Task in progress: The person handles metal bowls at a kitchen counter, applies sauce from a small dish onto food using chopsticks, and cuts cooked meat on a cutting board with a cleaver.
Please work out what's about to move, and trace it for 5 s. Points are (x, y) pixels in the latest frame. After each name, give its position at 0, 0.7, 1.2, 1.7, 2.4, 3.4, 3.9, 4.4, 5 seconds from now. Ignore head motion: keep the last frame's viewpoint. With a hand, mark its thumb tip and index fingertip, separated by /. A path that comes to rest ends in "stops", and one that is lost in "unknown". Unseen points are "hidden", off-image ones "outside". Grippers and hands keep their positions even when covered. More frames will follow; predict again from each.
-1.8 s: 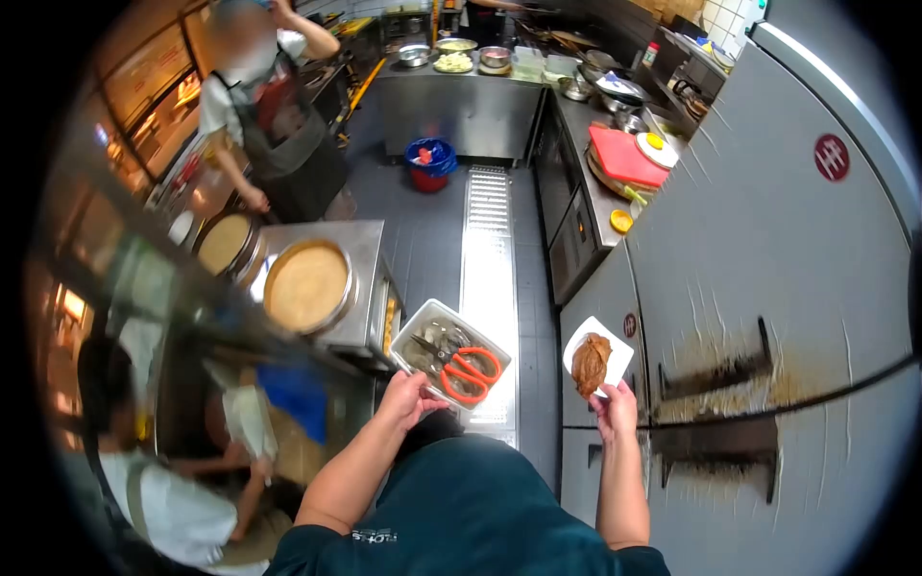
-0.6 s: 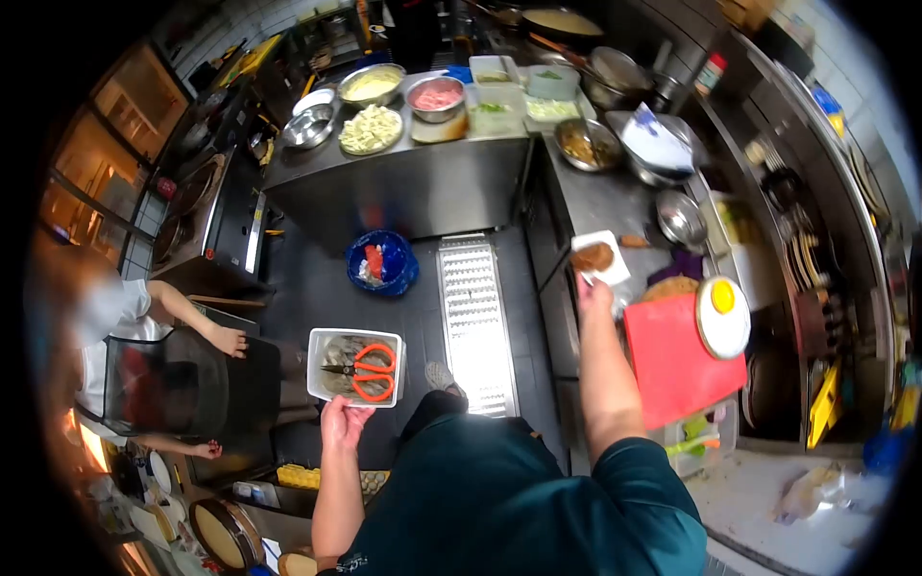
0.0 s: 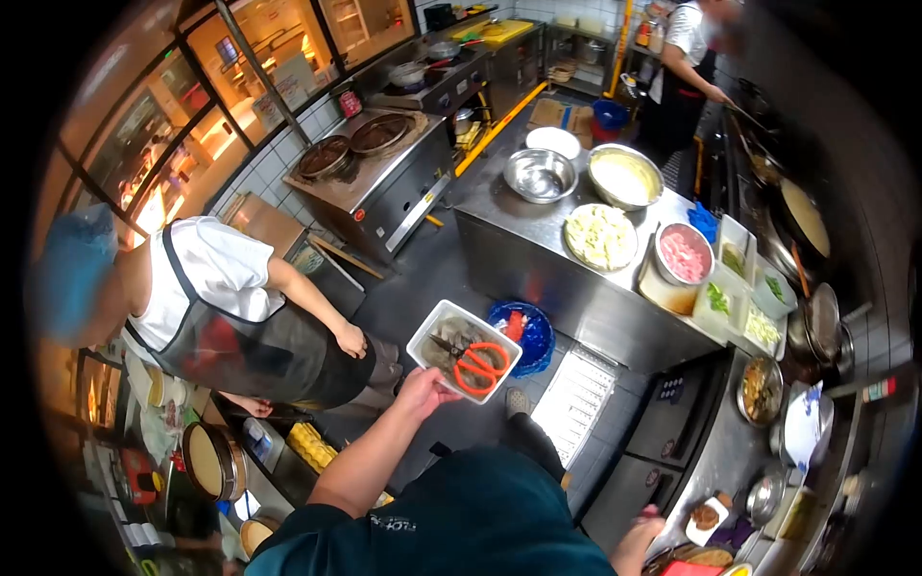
white plastic tub of shrimp with orange scissors: (464, 351) (406, 208) (393, 142) (436, 88) (515, 34) (523, 9) (519, 14) stops
left hand: (439, 374)/(449, 364) (393, 228)/(401, 226) (377, 152)/(383, 153) (425, 101)/(431, 102) (506, 45)/(509, 47) (520, 14)/(515, 20) (506, 20)/(505, 25) (500, 25)/(496, 31) (528, 66)/(524, 70)
right hand: (658, 514)/(655, 508) (569, 321)/(569, 331) (468, 184)/(466, 192) (469, 117)/(468, 122) (531, 45)/(533, 55) (536, 17)/(534, 20) (530, 21)/(528, 23) (530, 30)/(530, 34) (502, 50)/(507, 54)

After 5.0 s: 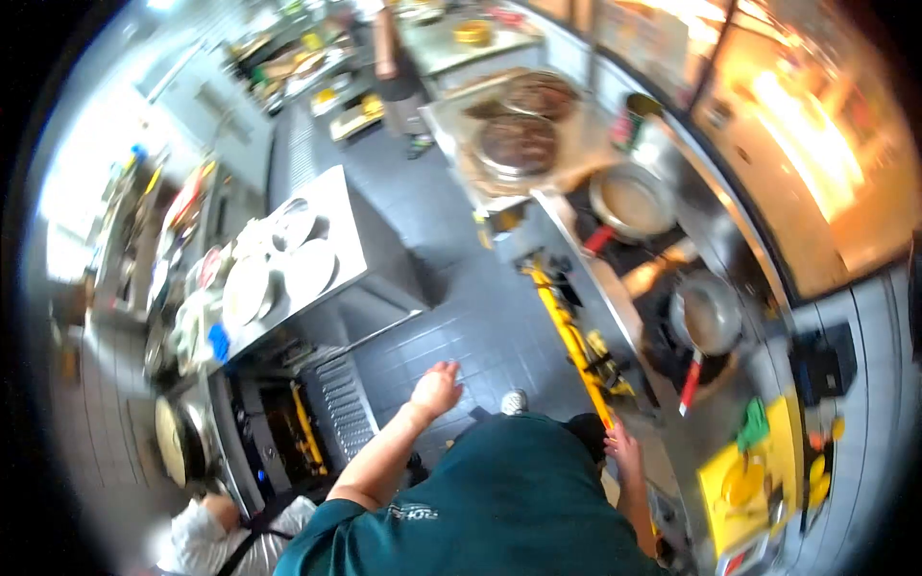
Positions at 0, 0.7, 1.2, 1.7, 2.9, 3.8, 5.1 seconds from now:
large steel mixing bowl: (292, 225) (292, 225) (292, 225) (289, 210) (254, 136) (204, 187) (183, 199)
steel tray with blue-flowered white plate: (158, 283) (158, 283) (158, 283) (158, 283) (158, 283) (158, 283) (156, 236)
left hand: (461, 386)/(454, 368) (383, 292)/(374, 283) (313, 224)/(311, 223) (308, 198)/(309, 200) (263, 123)/(263, 125) (196, 172)/(190, 180) (179, 227)/(178, 234)
right hand: (618, 427)/(607, 434) (486, 237)/(485, 236) (425, 142)/(424, 146) (390, 121)/(388, 122) (264, 114)/(267, 121) (204, 166)/(204, 173) (182, 178)/(182, 183)

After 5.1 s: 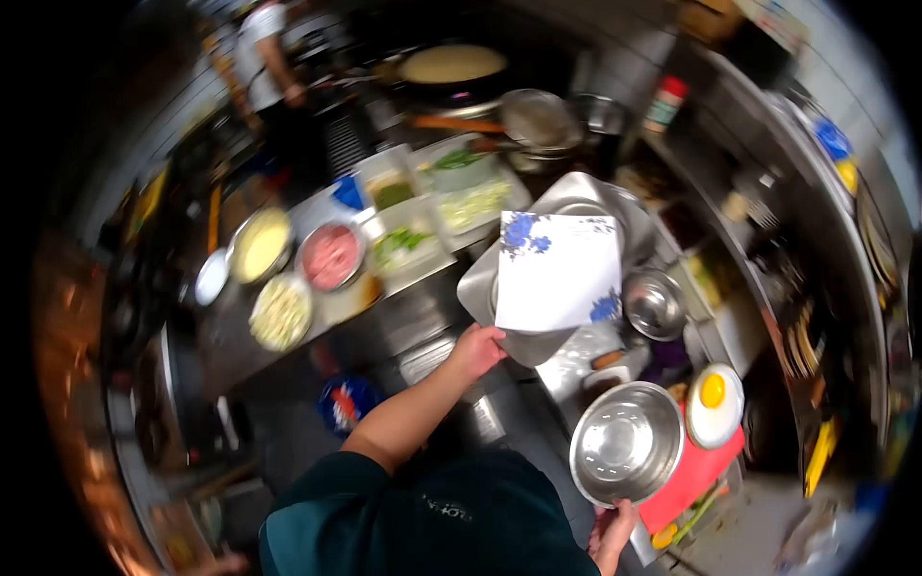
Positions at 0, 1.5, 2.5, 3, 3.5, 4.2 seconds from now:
large steel mixing bowl: (627, 445) (444, 411) (632, 362) (654, 356) (666, 306) (625, 274)
steel tray with blue-flowered white plate: (558, 271) (219, 361) (260, 361) hidden hidden hidden
stack of shiny steel bowls: hidden (617, 224) (617, 224) (621, 225) (619, 219) (589, 177)
left hand: (502, 335)/(508, 317) (238, 407)/(243, 400) (495, 320)/(497, 319) (601, 218)/(587, 211) (590, 208)/(589, 202) (543, 169)/(547, 161)
right hand: (619, 500)/(625, 487) (483, 457)/(484, 452) (612, 423)/(615, 408) (608, 433)/(611, 427) (635, 367)/(639, 364) (638, 343)/(657, 353)

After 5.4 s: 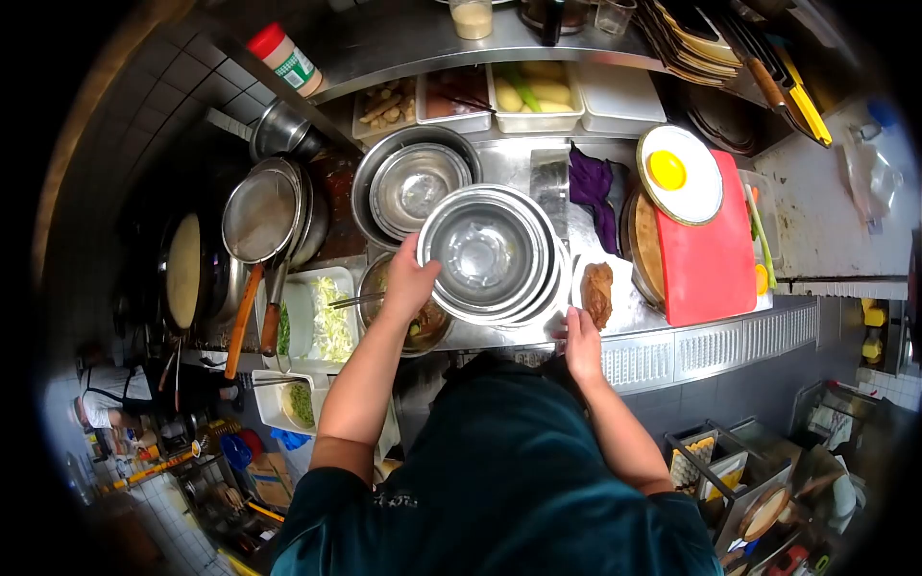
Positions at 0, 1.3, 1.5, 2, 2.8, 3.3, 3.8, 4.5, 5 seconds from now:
large steel mixing bowl: (523, 298) (523, 298) (523, 298) (523, 298) (523, 298) (523, 298) (523, 298) (511, 284) (576, 320)
stack of shiny steel bowls: (487, 253) (490, 272) (490, 272) (490, 272) (490, 272) (490, 272) (490, 272) hidden hidden
small steel bowl: (481, 252) (550, 252) (557, 254) (549, 228) (563, 217) (473, 180) (413, 198) stops
stack of dull steel bowls: (421, 190) (419, 191) (421, 186) (421, 182) (416, 174) (372, 158) (463, 235) (512, 267) (526, 276)
left hand: (436, 260)/(429, 231) (403, 208)/(370, 201) (392, 200)/(366, 198) (394, 201)/(379, 200) (396, 201)/(398, 204) (349, 195)/(344, 190) (419, 251)/(400, 223) (475, 263)/(455, 247) (477, 265)/(459, 227)
right hand: (566, 311)/(566, 311) (573, 272)/(582, 256) (578, 275)/(588, 264) (562, 260)/(567, 251) (589, 230)/(589, 233) (497, 195)/(509, 207) (582, 296)/(555, 304) (545, 284)/(566, 292) (561, 308)/(571, 295)

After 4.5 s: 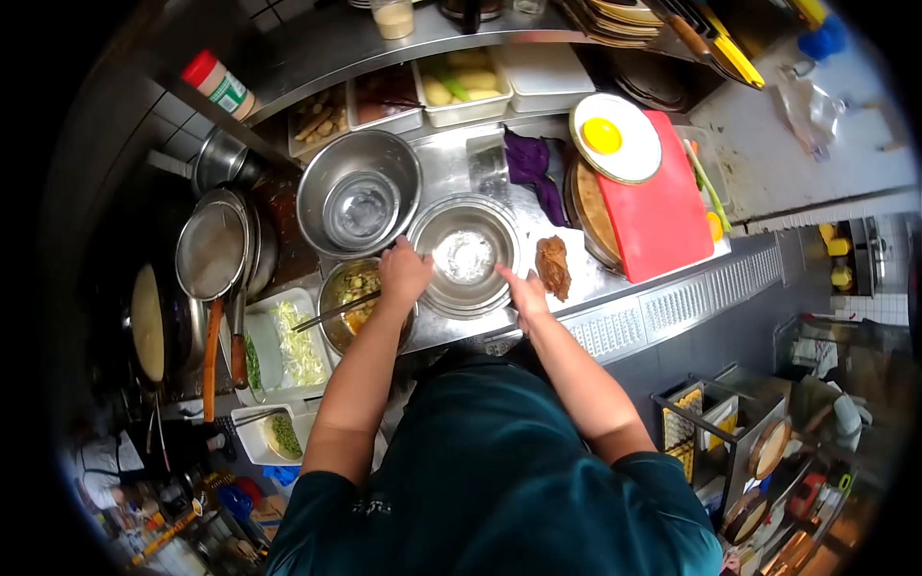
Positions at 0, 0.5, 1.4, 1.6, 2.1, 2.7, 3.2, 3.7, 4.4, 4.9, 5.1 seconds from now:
large steel mixing bowl: (464, 259) (501, 265) (806, 401) (820, 401) (851, 334) (865, 294) (863, 255) (836, 235) (781, 233) (774, 218) (774, 218)
stack of dull steel bowls: (464, 253) (476, 256) (764, 375) (785, 382) (828, 331) (852, 295) (854, 257) (831, 237) (779, 234) (772, 218) (772, 218)
left hand: (427, 258)/(405, 245) (429, 256)/(405, 222) (761, 356)/(763, 336) (789, 363)/(789, 347) (831, 312)/(827, 301) (852, 279)/(848, 269) (852, 246)/(848, 240) (825, 232)/(821, 227) (772, 230)/(767, 228) (779, 242)/(772, 233) (795, 248)/(788, 241)
right hand: (500, 265)/(522, 270) (520, 284)/(527, 271) (768, 403)/(759, 403) (784, 407)/(773, 409) (825, 354)/(818, 355) (852, 312)/(849, 311) (856, 272)/(852, 273) (833, 246)/(829, 250) (781, 243)/(777, 246) (791, 261)/(790, 263) (810, 285)/(810, 292)

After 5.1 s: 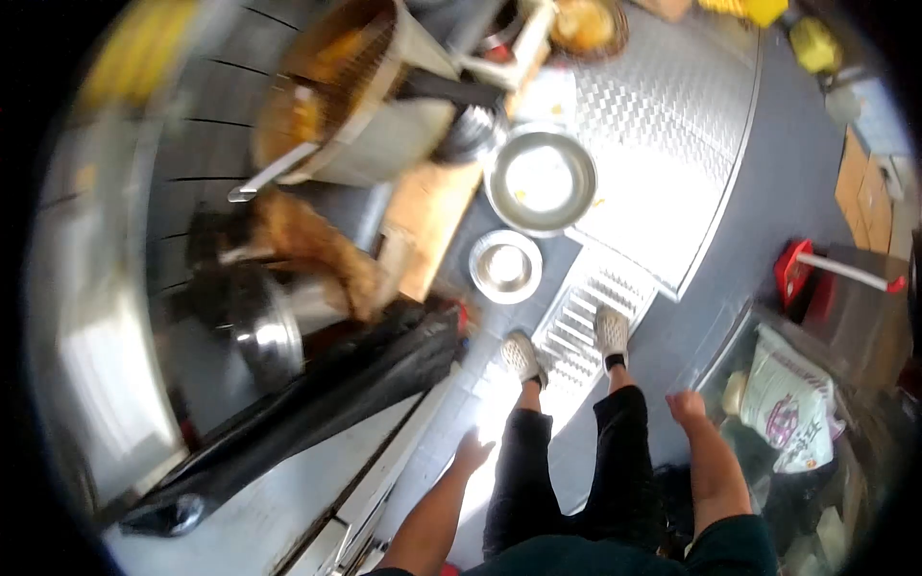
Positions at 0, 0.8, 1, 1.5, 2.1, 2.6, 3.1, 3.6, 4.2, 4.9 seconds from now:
left hand: (493, 441)/(477, 426) (556, 571)/(553, 568) (573, 574)/(576, 569) outside outside outside outside outside outside outside
right hand: (664, 397)/(671, 408) (575, 480)/(582, 452) (495, 523)/(503, 494) outside outside outside outside outside stops

